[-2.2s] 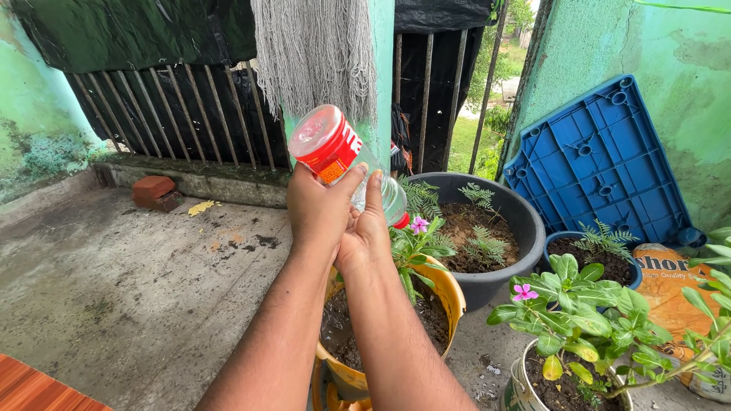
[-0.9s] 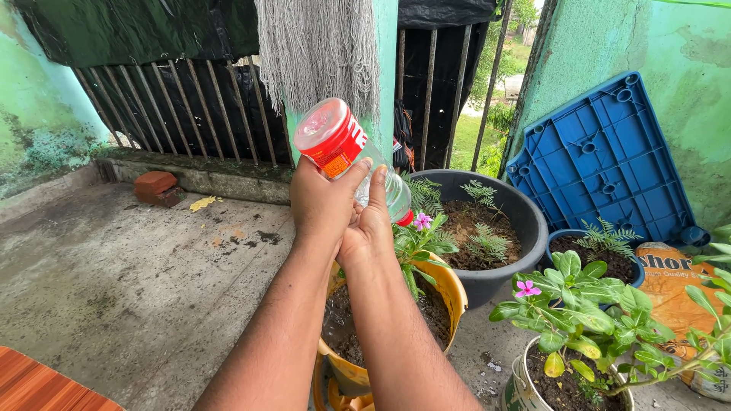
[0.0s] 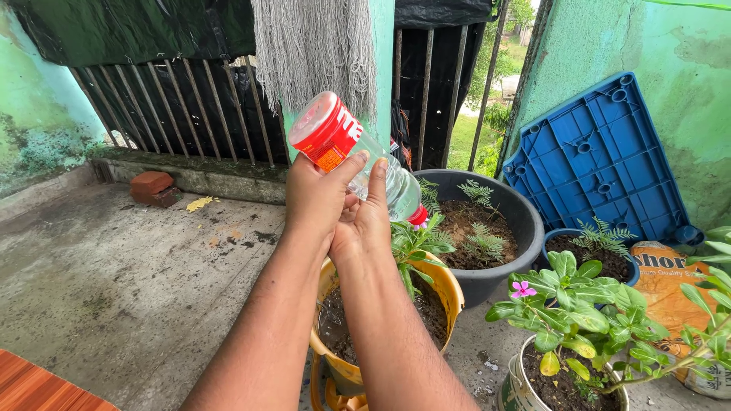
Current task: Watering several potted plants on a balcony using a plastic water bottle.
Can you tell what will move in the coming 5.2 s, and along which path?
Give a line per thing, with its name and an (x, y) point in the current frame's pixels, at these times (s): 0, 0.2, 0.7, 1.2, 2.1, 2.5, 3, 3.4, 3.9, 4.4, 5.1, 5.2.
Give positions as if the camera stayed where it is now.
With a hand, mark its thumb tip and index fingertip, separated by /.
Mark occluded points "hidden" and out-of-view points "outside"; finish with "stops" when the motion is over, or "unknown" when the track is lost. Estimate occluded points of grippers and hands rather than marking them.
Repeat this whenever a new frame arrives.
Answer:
clear plastic bottle with red label and cap: (356, 160) (358, 159) (359, 156) (361, 157) (366, 162) stops
left hand: (361, 154)/(348, 145) (362, 155)/(347, 144) (364, 154)/(349, 143) (365, 155)/(352, 146) (367, 158)/(357, 151) (372, 160)/(362, 155) stops
right hand: (387, 161)/(342, 165) (388, 162)/(342, 164) (389, 161)/(347, 165) (389, 162)/(345, 168) (395, 163)/(344, 173) (400, 165)/(352, 174) (401, 166)/(351, 178) (401, 165)/(354, 170) (403, 164)/(358, 168) (401, 164)/(362, 165) (398, 165)/(361, 165) (398, 165)/(357, 169)

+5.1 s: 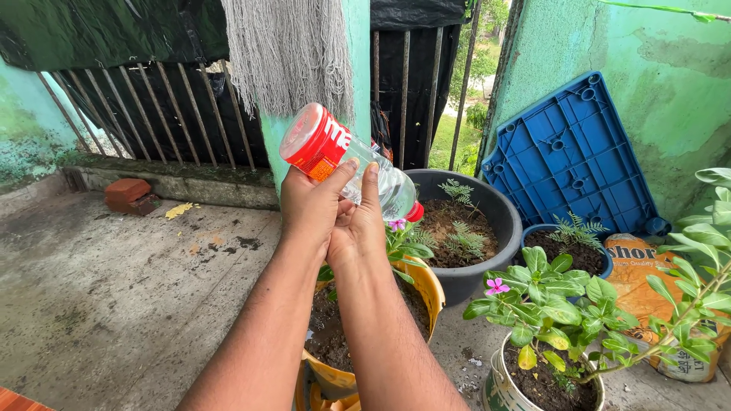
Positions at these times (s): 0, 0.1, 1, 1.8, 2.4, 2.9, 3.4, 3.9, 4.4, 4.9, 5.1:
left hand: (353, 162)/(340, 150) (351, 162)/(340, 152) (349, 162)/(327, 147) (347, 160)/(327, 145) (351, 166)/(338, 154) (346, 162)/(329, 147) (347, 161)/(324, 146) (350, 163)/(322, 148) (352, 164)/(324, 146) (355, 168)/(327, 149) (357, 169)/(327, 152)
right hand: (377, 166)/(340, 167) (377, 166)/(336, 170) (372, 166)/(325, 175) (371, 165)/(325, 174) (377, 169)/(333, 172) (370, 166)/(328, 166) (370, 165)/(322, 171) (368, 167)/(329, 164) (371, 167)/(332, 166) stops

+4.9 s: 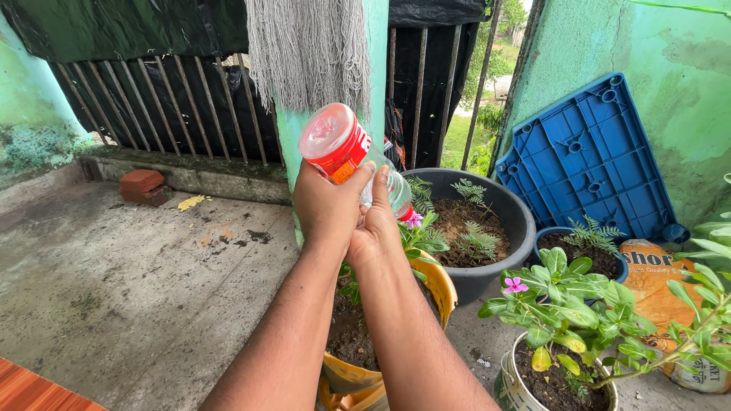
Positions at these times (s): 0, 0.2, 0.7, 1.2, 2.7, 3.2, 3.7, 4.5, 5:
clear plastic bottle with red label and cap: (354, 161) (354, 162) (361, 141) (503, 106) (561, 161) (546, 168) (542, 189) stops
left hand: (369, 165)/(340, 145) (371, 166)/(341, 148) (385, 146)/(344, 127) (525, 123)/(481, 81) (564, 186)/(536, 165) (550, 195)/(519, 177) (553, 213)/(521, 200) (561, 215)/(520, 206) (564, 213)/(523, 204)
right hand: (387, 167)/(346, 165) (387, 169)/(347, 167) (404, 160)/(333, 199) (493, 178)/(548, 119) (550, 169)/(545, 169) (532, 174)/(535, 172) (531, 193)/(533, 195) stops

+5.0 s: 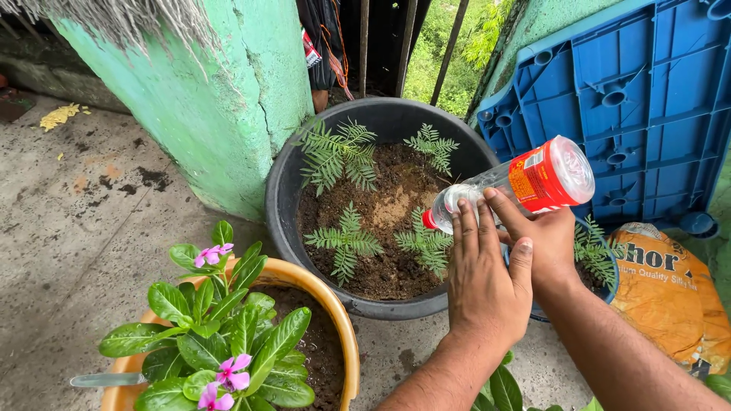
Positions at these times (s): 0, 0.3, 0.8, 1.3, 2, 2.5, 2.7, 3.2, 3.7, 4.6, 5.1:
clear plastic bottle with red label and cap: (509, 188) (514, 183) (512, 180) (528, 176) (530, 155) (473, 158) (438, 153) (407, 139) (399, 133) (409, 124) (408, 132)
left hand: (527, 239)/(475, 201) (533, 234)/(478, 196) (532, 231)/(478, 196) (546, 227)/(491, 193) (549, 212)/(497, 183) (495, 208)/(446, 182) (462, 204)/(413, 178) (431, 191)/(385, 166) (423, 185)/(379, 160) (448, 170)/(398, 146) (445, 179)/(398, 153)
right hand: (494, 194)/(500, 192) (494, 189)/(501, 188) (496, 185)/(499, 186) (508, 181)/(511, 182) (506, 163)/(510, 168) (456, 167)/(464, 171) (422, 165)/(430, 168) (391, 150)/(400, 155) (382, 144)/(392, 152) (394, 126)/(405, 126) (399, 135)/(407, 136)

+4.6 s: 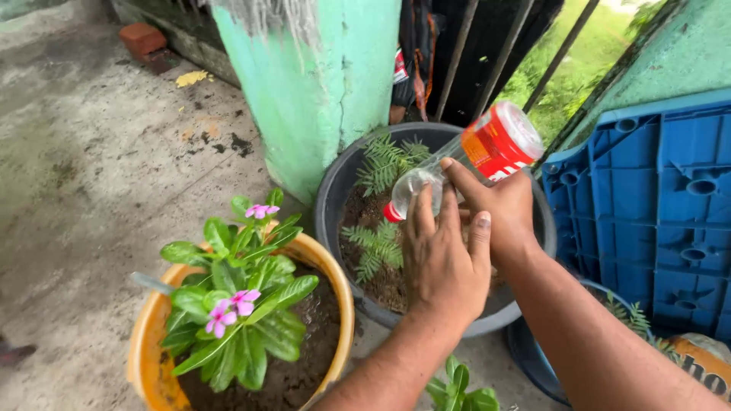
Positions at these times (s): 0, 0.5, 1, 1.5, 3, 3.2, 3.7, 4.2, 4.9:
clear plastic bottle with red label and cap: (464, 162) (461, 170) (460, 184) (450, 172) (443, 172) (440, 171) (425, 173) (418, 172) (419, 170)
left hand: (488, 217)/(446, 181) (484, 226)/(445, 187) (488, 238)/(446, 198) (476, 226)/(439, 185) (467, 228)/(442, 187) (465, 227)/(440, 187) (449, 225)/(427, 185) (443, 223)/(420, 186) (442, 221)/(422, 182)
right hand: (449, 160)/(461, 164) (452, 170)/(461, 174) (451, 181)/(459, 187) (442, 166)/(454, 168) (437, 163)/(455, 157) (433, 162)/(450, 158) (421, 162)/(437, 159) stops

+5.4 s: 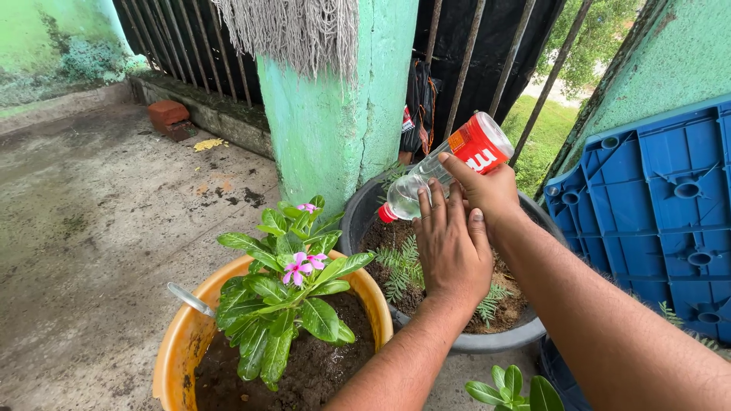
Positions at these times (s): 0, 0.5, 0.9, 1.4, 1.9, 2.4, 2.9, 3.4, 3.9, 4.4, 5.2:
clear plastic bottle with red label and cap: (447, 169) (447, 167) (461, 172) (533, 181) (571, 194) (568, 201) (559, 203) (568, 196) (567, 190) (565, 198) (551, 193)
left hand: (478, 210)/(451, 179) (475, 209)/(450, 178) (496, 215)/(467, 183) (587, 230)/(544, 190) (623, 248)/(579, 204) (615, 257)/(573, 215) (612, 260)/(568, 221) (620, 254)/(568, 208) (619, 243)/(563, 197) (611, 252)/(557, 207) (592, 246)/(543, 202)
right hand: (446, 157)/(456, 161) (447, 156)/(459, 164) (462, 161)/(471, 164) (536, 168)/(543, 174) (571, 182)/(579, 191) (565, 190)/(574, 195) (561, 191)/(568, 197) (567, 193)/(568, 185) (557, 186)/(568, 180) (553, 196)/(564, 189) (541, 191)/(552, 183)

